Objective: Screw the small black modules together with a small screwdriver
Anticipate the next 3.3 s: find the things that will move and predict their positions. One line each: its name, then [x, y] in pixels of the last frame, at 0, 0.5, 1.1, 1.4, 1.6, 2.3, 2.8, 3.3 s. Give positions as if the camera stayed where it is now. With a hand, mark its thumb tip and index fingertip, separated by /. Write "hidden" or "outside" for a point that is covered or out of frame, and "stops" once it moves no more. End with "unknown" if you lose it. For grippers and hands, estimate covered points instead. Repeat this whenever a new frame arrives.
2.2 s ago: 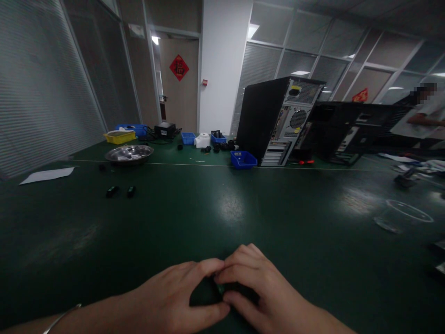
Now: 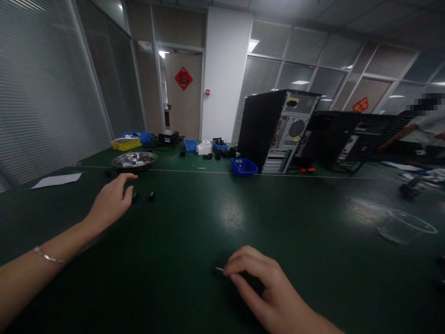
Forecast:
small dark-handled screwdriver: [240, 277] [240, 276] [238, 275] [235, 277] [233, 281] stops
small black module with green board: hidden [117, 196] [199, 269] [196, 265] [195, 268] [192, 269] [189, 267] [183, 271]
left hand: [135, 189]/[137, 178] [123, 189]/[127, 192] [193, 284]/[212, 270] [192, 279]/[202, 272] [195, 284]/[204, 278] [198, 288]/[211, 282] [200, 285]/[213, 280] [202, 291]/[215, 282]
right hand: [235, 275]/[223, 281] [235, 272]/[225, 278] [238, 281]/[225, 275] [233, 285]/[219, 282] [232, 290]/[218, 287] [231, 294]/[214, 285] [226, 292]/[214, 290] [224, 291]/[214, 292]

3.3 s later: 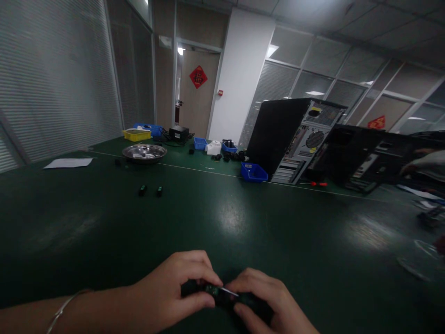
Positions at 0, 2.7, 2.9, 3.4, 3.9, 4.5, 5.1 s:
small dark-handled screwdriver: [248, 301] [258, 285] [253, 287] [250, 290] [242, 277] [240, 289] [240, 292]
small black module with green board: [212, 291] hidden [207, 280] stops
right hand: [236, 309]/[224, 308] [246, 289]/[235, 276] [244, 297]/[232, 278] [241, 297]/[227, 286] [234, 279]/[220, 267] [241, 300]/[224, 284] [241, 299]/[225, 291]

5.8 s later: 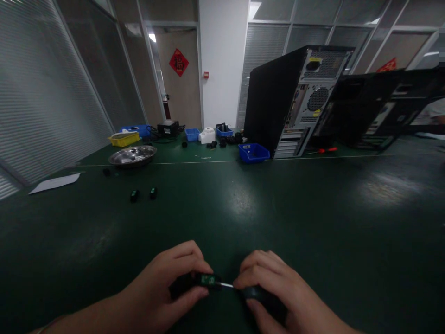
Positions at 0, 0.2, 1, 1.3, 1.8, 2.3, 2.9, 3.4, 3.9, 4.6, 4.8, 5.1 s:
small dark-handled screwdriver: [250, 293] [250, 293] [251, 293] [250, 296] [247, 295] [247, 295] [248, 290] [253, 285] [253, 285] [249, 300] stops
small black module with green board: [208, 280] [210, 281] [214, 283] [211, 284] [210, 281] [210, 284] [208, 273] [207, 287] [213, 306] [207, 287] stops
left hand: [200, 287]/[215, 284] [201, 289]/[215, 286] [203, 286]/[226, 276] [207, 290]/[222, 281] [208, 285]/[221, 280] [205, 288]/[220, 284] [205, 283]/[216, 269] [191, 272]/[222, 278] [201, 302]/[232, 297] [214, 303]/[218, 287] [217, 306]/[218, 293] [218, 301]/[220, 288]
right hand: [254, 302]/[234, 299] [252, 299]/[232, 297] [256, 303]/[236, 300] [250, 308]/[226, 297] [244, 304]/[218, 289] [244, 305]/[218, 289] [246, 299]/[221, 280] [250, 290]/[227, 274] [252, 291]/[227, 275] [246, 308]/[219, 292] stops

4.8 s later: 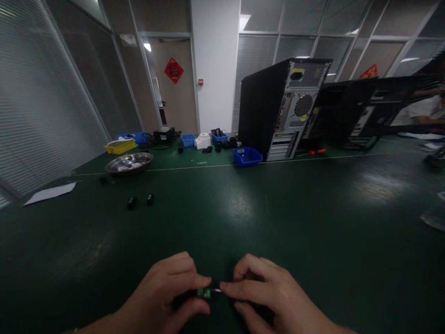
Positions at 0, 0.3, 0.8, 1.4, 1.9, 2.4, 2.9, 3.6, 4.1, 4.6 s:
small dark-handled screwdriver: [241, 300] [242, 299] [242, 300] [245, 286] [243, 296] [241, 296] [243, 286] [245, 286] [248, 287] [246, 283]
small black module with green board: [204, 293] [204, 290] [205, 292] [203, 304] [208, 311] [206, 310] [205, 309] [105, 207] [109, 206] [114, 204]
small black module with green board: [131, 202] [131, 202] [131, 202] [131, 202] [131, 202] [131, 202] [131, 202] [131, 202] [130, 198] [210, 293]
left hand: [212, 305]/[213, 293] [212, 300]/[215, 288] [210, 302]/[216, 290] [209, 319]/[218, 273] [202, 310]/[207, 321] unknown
right hand: [239, 307]/[213, 293] [238, 307]/[214, 295] [236, 307]/[214, 296] [243, 291]/[221, 283] [240, 301]/[216, 287] [242, 303]/[218, 289] [242, 293]/[219, 278] [244, 291]/[222, 277] [242, 294]/[220, 279] [243, 288]/[221, 275]

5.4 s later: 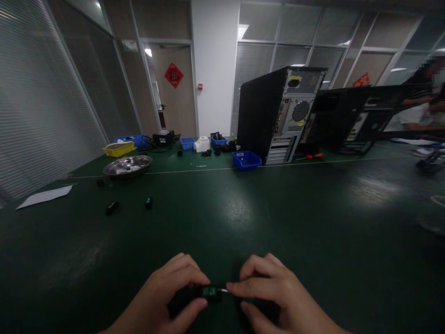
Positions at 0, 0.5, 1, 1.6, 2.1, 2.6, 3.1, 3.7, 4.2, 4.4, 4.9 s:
small dark-handled screwdriver: [248, 300] [246, 304] [247, 290] [247, 291] [246, 302] [248, 307] [247, 296] [247, 295] [244, 305] [243, 313] [244, 313]
small black module with green board: [211, 292] [213, 299] [210, 296] [209, 305] [208, 293] [212, 298] [207, 300] [210, 302] [204, 299] [205, 300] [207, 306]
left hand: [199, 300]/[212, 293] [203, 308]/[217, 299] [205, 313]/[219, 286] [198, 306]/[219, 305] [196, 299]/[210, 290] [209, 308]/[210, 299] [192, 309]/[214, 290] [190, 313]/[226, 322] [197, 301]/[215, 296] [199, 305]/[215, 296] [203, 311]/[218, 303]
right hand: [246, 309]/[221, 297] [242, 312]/[216, 300] [245, 296]/[223, 286] [245, 300]/[223, 289] [244, 311]/[221, 298] [242, 315]/[221, 304] [244, 306]/[221, 292] [244, 302]/[223, 292] [241, 314]/[220, 305] [240, 322]/[220, 312] [240, 318]/[219, 313]

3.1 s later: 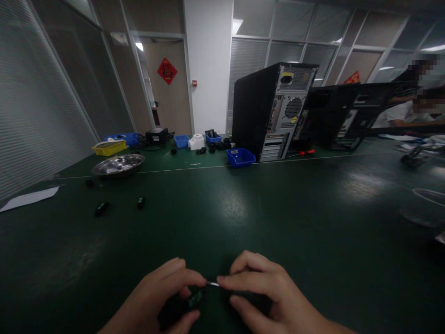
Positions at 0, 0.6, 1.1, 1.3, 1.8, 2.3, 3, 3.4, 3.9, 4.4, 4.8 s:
small dark-handled screwdriver: [238, 292] [237, 291] [235, 301] [234, 309] [235, 308] [234, 310] [234, 309] [234, 315] [234, 307] [235, 300] [237, 307]
small black module with green board: [195, 299] [199, 300] [194, 298] [194, 299] [196, 305] [197, 304] [196, 305] [199, 311] [197, 303] [198, 303] [195, 295]
left hand: [183, 308]/[205, 288] [181, 312]/[216, 319] [188, 299]/[206, 294] [190, 303]/[206, 294] [194, 310]/[209, 301] [191, 306]/[208, 301] [188, 301]/[208, 298] [200, 321]/[211, 307] [198, 324]/[212, 289] [191, 308]/[200, 303] [189, 300]/[200, 293]
right hand: [234, 302]/[212, 289] [235, 298]/[214, 289] [231, 310]/[211, 302] [231, 318]/[211, 309] [231, 314]/[210, 310] [229, 310]/[212, 311] [228, 316]/[211, 308] [226, 320]/[211, 313] [227, 316]/[211, 308] [231, 307]/[212, 299] [231, 312]/[215, 309]

